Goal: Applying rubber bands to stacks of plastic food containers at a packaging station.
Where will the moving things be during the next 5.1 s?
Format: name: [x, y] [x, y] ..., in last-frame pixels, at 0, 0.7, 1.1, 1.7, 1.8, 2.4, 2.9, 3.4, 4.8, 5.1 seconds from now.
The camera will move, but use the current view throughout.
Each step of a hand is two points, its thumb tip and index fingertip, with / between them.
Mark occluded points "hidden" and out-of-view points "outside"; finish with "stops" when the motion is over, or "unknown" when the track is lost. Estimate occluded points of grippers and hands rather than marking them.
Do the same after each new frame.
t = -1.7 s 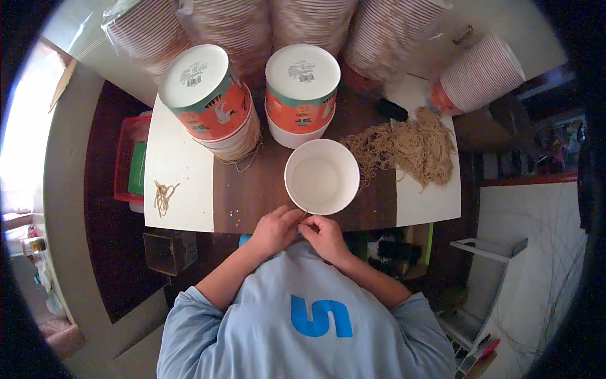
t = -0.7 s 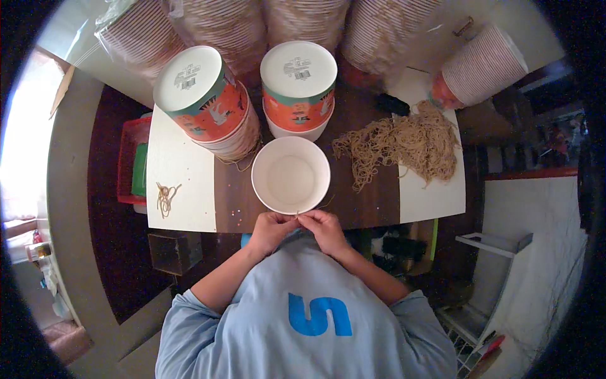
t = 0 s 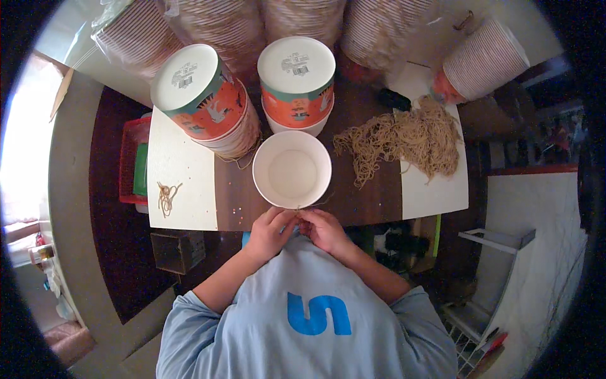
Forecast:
orange printed paper bucket: [292, 170] [294, 170] [288, 172] [285, 178] [286, 180] [321, 174] stops
piece of tan twine: [299, 209] [296, 211] [295, 212] [287, 221] [292, 223] [294, 214] [289, 228] [296, 215] [290, 203] [296, 178]
left hand: [293, 222]/[293, 213] [289, 222]/[289, 217] [287, 216]/[287, 215] [287, 231]/[287, 230] [288, 236]/[289, 235] [240, 230]/[241, 231] [278, 238]/[281, 241] [291, 225]/[296, 233] [288, 204]/[289, 215] [287, 182]/[285, 175]
right hand: [304, 211]/[297, 211] [301, 211]/[293, 210] [303, 207]/[302, 205] [295, 226]/[292, 220] [297, 223]/[295, 218] [355, 199]/[350, 189] [299, 229]/[295, 222] [295, 238]/[284, 197] [295, 208]/[296, 203] [306, 183]/[307, 179]

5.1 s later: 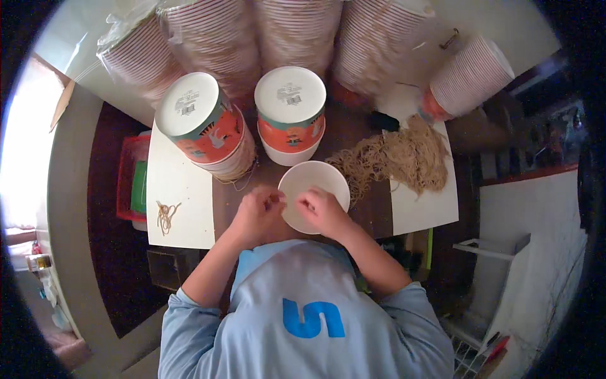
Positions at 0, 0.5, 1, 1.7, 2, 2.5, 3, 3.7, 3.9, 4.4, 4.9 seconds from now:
orange printed paper bucket: [314, 194] [308, 201] [309, 203] [308, 210] [310, 211] [317, 219] [316, 208] [316, 208] [318, 208] [321, 204] [320, 202]
piece of tan twine: [291, 200] [299, 178] [308, 177] [303, 183] [302, 183] [299, 197] [340, 214] [338, 211] [338, 211] [332, 203] [289, 213]
left hand: [282, 204]/[280, 197] [282, 184]/[280, 175] [282, 185]/[279, 180] [286, 186]/[284, 181] [286, 186]/[284, 181] [286, 209]/[282, 196] [286, 214]/[278, 201] [287, 213]/[279, 200] [287, 213]/[282, 202] [279, 212]/[283, 207] [281, 218]/[281, 214]
right hand: [299, 204]/[301, 200] [305, 179]/[308, 176] [311, 176]/[314, 174] [307, 182]/[309, 180] [307, 182]/[308, 180] [301, 195]/[304, 193] [295, 201]/[297, 200] [291, 203]/[291, 202] [290, 201]/[291, 201] [289, 204]/[291, 205] [293, 215]/[295, 212]

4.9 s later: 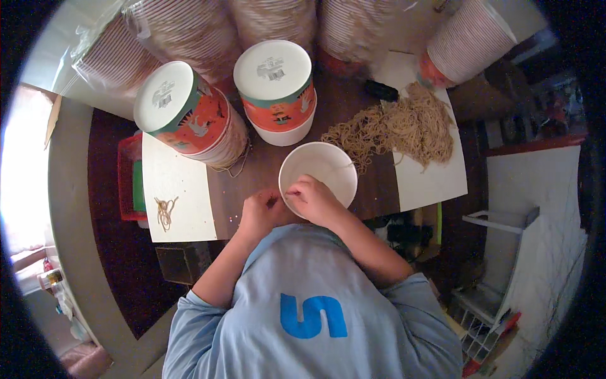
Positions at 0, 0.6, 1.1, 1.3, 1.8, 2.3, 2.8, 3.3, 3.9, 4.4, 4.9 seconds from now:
orange printed paper bucket: [318, 180] [318, 180] [318, 180] [318, 180] [318, 180] [314, 190] [301, 177] [296, 179] [293, 177] stops
piece of tan twine: [287, 195] [283, 199] [283, 196] [285, 196] [288, 189] [287, 203] [294, 217] [287, 220] stops
left hand: [279, 201]/[280, 197] [278, 196]/[279, 194] [284, 202]/[288, 205] [278, 200]/[283, 205] [275, 207]/[276, 206] [279, 222]/[279, 219] [283, 221]/[283, 219] [284, 227]/[283, 225] stops
right hand: [292, 197]/[293, 194] [297, 204]/[292, 198] [285, 191]/[283, 186] [299, 197]/[299, 191] [290, 215]/[290, 211] [298, 233]/[300, 231] [305, 228]/[306, 226] [294, 228]/[286, 223] [292, 220]/[284, 220] stops

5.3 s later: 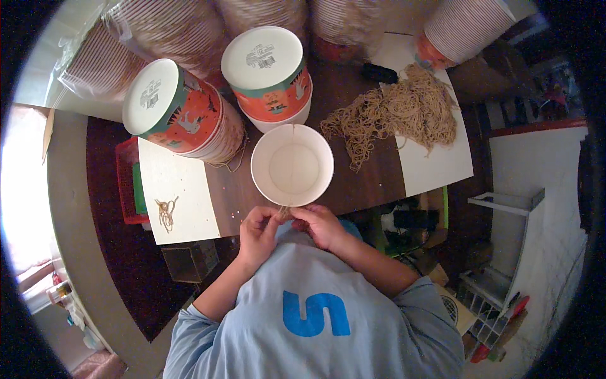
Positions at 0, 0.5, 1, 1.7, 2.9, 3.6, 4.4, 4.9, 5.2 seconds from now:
orange printed paper bucket: [292, 166] [289, 168] [289, 169] [289, 171] [290, 173] [173, 192] [172, 105] stops
orange printed paper bucket: [266, 73] [266, 73] [266, 73] [266, 73] [266, 73] [266, 73] [266, 73] [266, 65] outside
piece of tan twine: [286, 208] [286, 210] [283, 210] [285, 210] [274, 207] hidden hidden hidden hidden
left hand: [278, 216]/[278, 215] [275, 213]/[277, 212] [277, 217]/[277, 215] [275, 207]/[278, 209] [260, 201]/[260, 207] [183, 250]/[159, 183] [192, 152]/[155, 142] [281, 135]/[245, 112] [281, 128]/[248, 105]
right hand: [294, 209]/[286, 209] [297, 208]/[299, 202] [293, 219]/[296, 211] [292, 222]/[294, 217] [312, 160]/[319, 143] [279, 215]/[239, 150] [230, 108]/[226, 78] [275, 77]/[277, 60] [376, 16]/[395, 5]

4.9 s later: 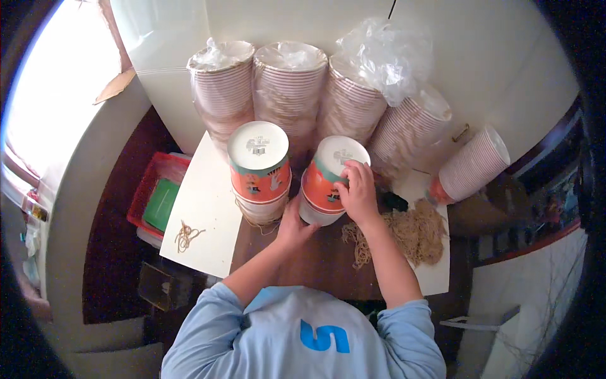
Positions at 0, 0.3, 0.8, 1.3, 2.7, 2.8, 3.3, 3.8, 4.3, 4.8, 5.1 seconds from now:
orange printed paper bucket: [336, 173] [379, 137] [318, 265] [306, 260] [311, 259] stops
piece of tan twine: hidden hidden hidden [348, 231] [351, 252] [339, 253] [315, 260] [319, 263] [316, 268] [300, 248] [297, 243]
left hand: [317, 223]/[299, 196] [316, 218]/[300, 192] [297, 257]/[298, 243] [279, 261]/[278, 248] [318, 251]/[323, 259] [320, 257]/[324, 266] [314, 259]/[319, 269] [313, 258]/[318, 268] [311, 267]/[311, 271] [291, 251]/[291, 246] [284, 239]/[285, 237]
right hand: [338, 184]/[345, 174] [413, 175]/[424, 171] [350, 256]/[345, 253] [345, 231]/[349, 228] [377, 259]/[376, 251] [362, 261]/[361, 243] [321, 265]/[317, 254] [324, 263]/[323, 259] [319, 269]/[320, 265] [305, 252]/[306, 252] [298, 244]/[300, 244]

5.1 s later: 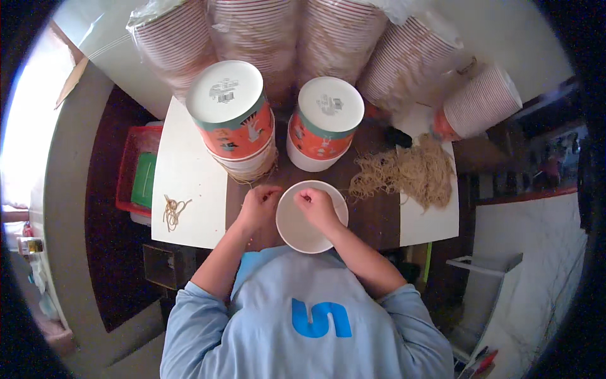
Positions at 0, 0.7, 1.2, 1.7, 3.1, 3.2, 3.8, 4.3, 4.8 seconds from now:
orange printed paper bucket: [312, 217] [312, 218] [322, 199] [323, 194] [323, 194] [323, 194] [323, 194] [308, 190] [302, 189]
piece of tan twine: [294, 196] [295, 194] [290, 200] [292, 204] [296, 225] [296, 226] [294, 227] stops
left hand: [278, 194]/[280, 191] [279, 191]/[283, 189] [286, 202]/[289, 199] [286, 205]/[286, 206] [292, 244]/[291, 235] [289, 240]/[291, 226] [290, 231]/[293, 223] [293, 230]/[296, 234] [291, 235]/[291, 238]
right hand: [296, 197]/[298, 198] [295, 194]/[297, 195] [292, 196]/[294, 198] [300, 202]/[302, 199] [298, 237]/[300, 235] [298, 238]/[300, 237] [294, 241]/[295, 241] [300, 232]/[300, 226] [296, 231]/[289, 231]

